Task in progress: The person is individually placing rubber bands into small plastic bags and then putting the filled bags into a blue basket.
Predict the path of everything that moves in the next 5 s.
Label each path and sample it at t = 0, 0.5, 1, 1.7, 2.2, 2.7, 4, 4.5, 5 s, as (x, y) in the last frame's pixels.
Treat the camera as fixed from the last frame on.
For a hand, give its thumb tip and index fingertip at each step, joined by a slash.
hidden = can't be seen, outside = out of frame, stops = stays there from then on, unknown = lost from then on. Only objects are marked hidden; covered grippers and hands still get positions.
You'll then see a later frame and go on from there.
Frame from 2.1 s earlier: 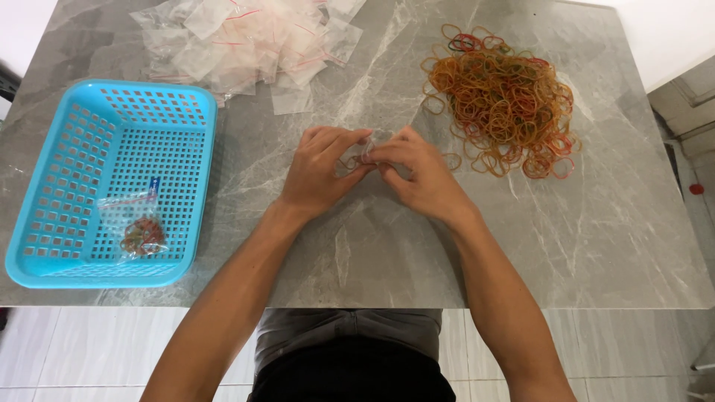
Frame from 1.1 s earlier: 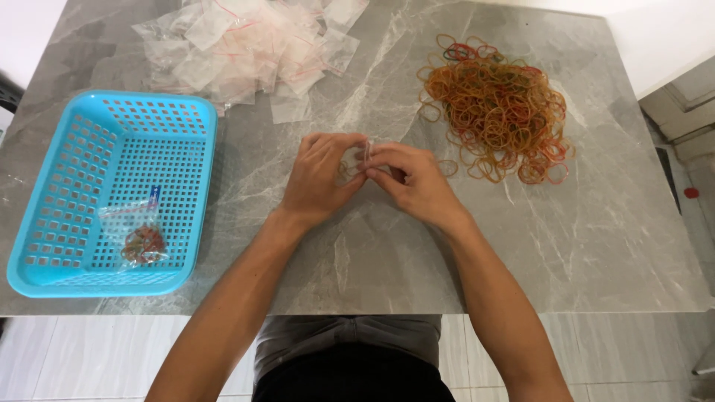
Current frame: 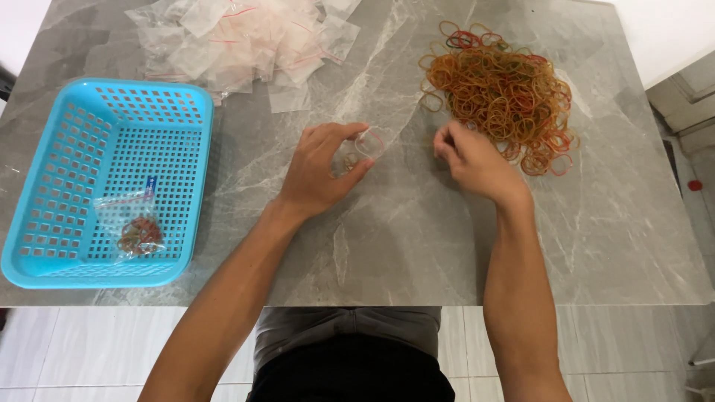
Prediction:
tan rubber band: (439, 146) (378, 154) (369, 157) (360, 160) hidden hidden hidden hidden hidden
thin amber rubber band: hidden hidden hidden hidden hidden hidden hidden (467, 138) (479, 127)
left hand: (371, 161)/(367, 125) (375, 170)/(379, 137) (372, 163)/(374, 135) (369, 166)/(373, 135) (365, 162)/(369, 132) (371, 167)/(374, 132) (371, 159)/(367, 127) stops
right hand: (434, 147)/(439, 148) (384, 156)/(382, 151) (372, 159)/(369, 163) (385, 166)/(363, 168) (369, 177)/(366, 157) (368, 160)/(362, 158) (434, 127)/(435, 113) (465, 133)/(471, 134) (483, 120)/(490, 111)

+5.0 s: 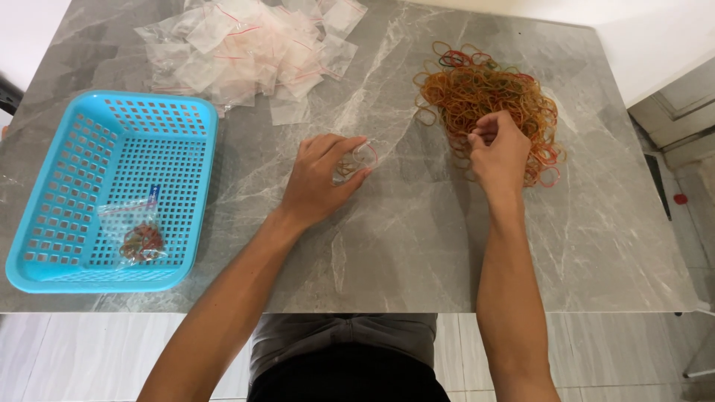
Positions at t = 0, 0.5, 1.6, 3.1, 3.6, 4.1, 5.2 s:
thin amber rubber band: (471, 141) (456, 151) (368, 170) hidden hidden hidden hidden
left hand: (368, 170)/(365, 138) (368, 170)/(367, 139) (369, 182)/(373, 153) (372, 177)/(370, 148) (364, 173)/(366, 141) (362, 162)/(355, 133) (363, 163)/(357, 136)
right hand: (475, 134)/(482, 126) (464, 139)/(458, 131) (370, 172)/(366, 167) (359, 181)/(357, 176) (361, 170)/(356, 165) (433, 141)/(437, 130) (472, 136)/(468, 135)

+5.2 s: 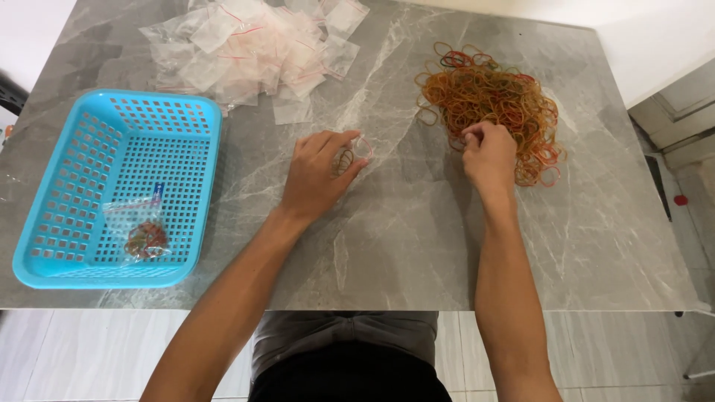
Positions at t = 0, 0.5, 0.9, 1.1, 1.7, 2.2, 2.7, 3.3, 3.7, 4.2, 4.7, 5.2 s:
small clear zip bag: (349, 156) (352, 158) (351, 158) (351, 158) (358, 161) (358, 167) (358, 163) (356, 164) (358, 165) (363, 182) (362, 170) (364, 174)
thin amber rubber band: (463, 141) (465, 128) (452, 134) (444, 132) (378, 145) (363, 167) hidden hidden hidden hidden hidden hidden
left hand: (364, 161)/(358, 134) (367, 162)/(361, 135) (366, 163)/(362, 136) (366, 163)/(362, 136) (370, 170)/(370, 138) (371, 175)/(376, 148) (371, 173)/(373, 141) (369, 173)/(370, 140) (374, 176)/(375, 141) (370, 161)/(369, 151) (359, 149)/(358, 148) (367, 153)/(365, 153)
right hand: (472, 135)/(469, 133) (473, 124)/(475, 118) (459, 125)/(457, 109) (447, 126)/(446, 116) (378, 148)/(378, 136) (379, 177)/(356, 174) (364, 167)/(365, 176) (367, 167)/(364, 164) (369, 166)/(364, 170) (372, 170)/(368, 173) (374, 160)/(375, 145) (374, 157)/(375, 153)

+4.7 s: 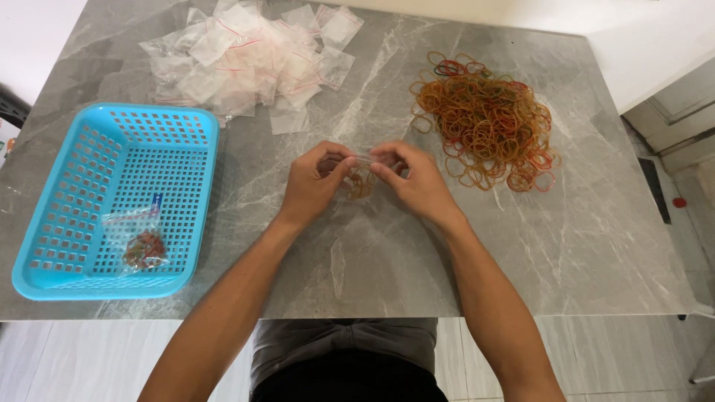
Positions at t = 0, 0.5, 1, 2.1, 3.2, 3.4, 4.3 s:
small clear zip bag: (357, 179) (360, 182) (364, 188) (354, 188) (105, 217) (147, 203) (147, 203)
left hand: (355, 158)/(354, 157) (362, 161)/(361, 162) (364, 169)/(362, 166) (353, 165)/(351, 180) (358, 170)/(358, 181) (360, 169)/(359, 180) (359, 181)/(358, 184)
right hand: (369, 168)/(370, 154) (370, 166)/(370, 161) (368, 171)/(370, 171) (355, 179)/(356, 176) (123, 206)/(123, 199) (142, 148)/(129, 140) (242, 137)/(242, 133)

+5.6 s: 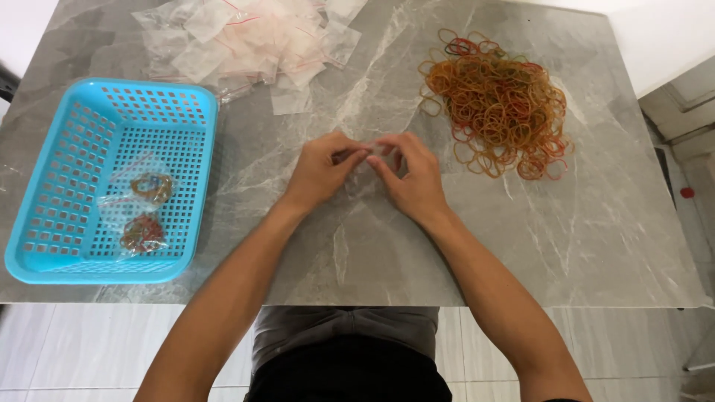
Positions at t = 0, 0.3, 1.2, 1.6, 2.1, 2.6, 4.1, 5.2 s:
small clear zip bag: (364, 168) (359, 166) (364, 154) (366, 153) (367, 154) (367, 154) (365, 161) (361, 155)
left hand: (368, 153)/(368, 147) (374, 165)/(373, 149) (376, 173)/(373, 129) (374, 170)/(372, 118) (376, 169)/(377, 126) (372, 169)/(374, 138) (377, 176)/(378, 140) (376, 165)/(373, 134)
right hand: (368, 157)/(375, 143) (372, 153)/(374, 152) (374, 157)/(384, 160) (377, 154)/(377, 152) (381, 154)/(377, 159) (381, 156)/(384, 146) (385, 159)/(374, 146) (504, 126)/(507, 120)

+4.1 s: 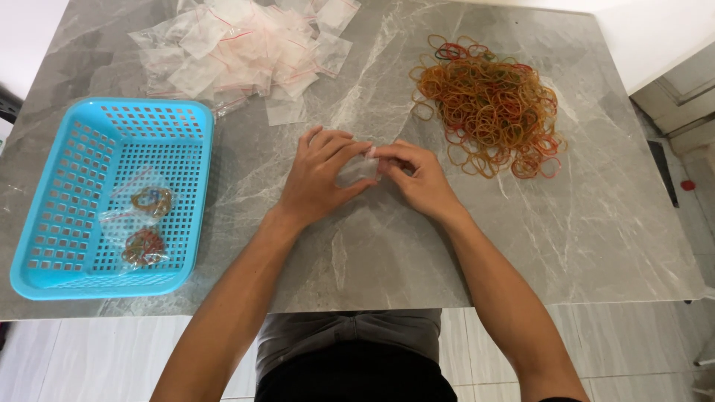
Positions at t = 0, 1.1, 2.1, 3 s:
orange rubber band: hidden (499, 126) (493, 122) (366, 163)
right hand: (379, 164)/(368, 151) (496, 127)/(499, 121) (501, 111)/(514, 101) (370, 167)/(373, 160)

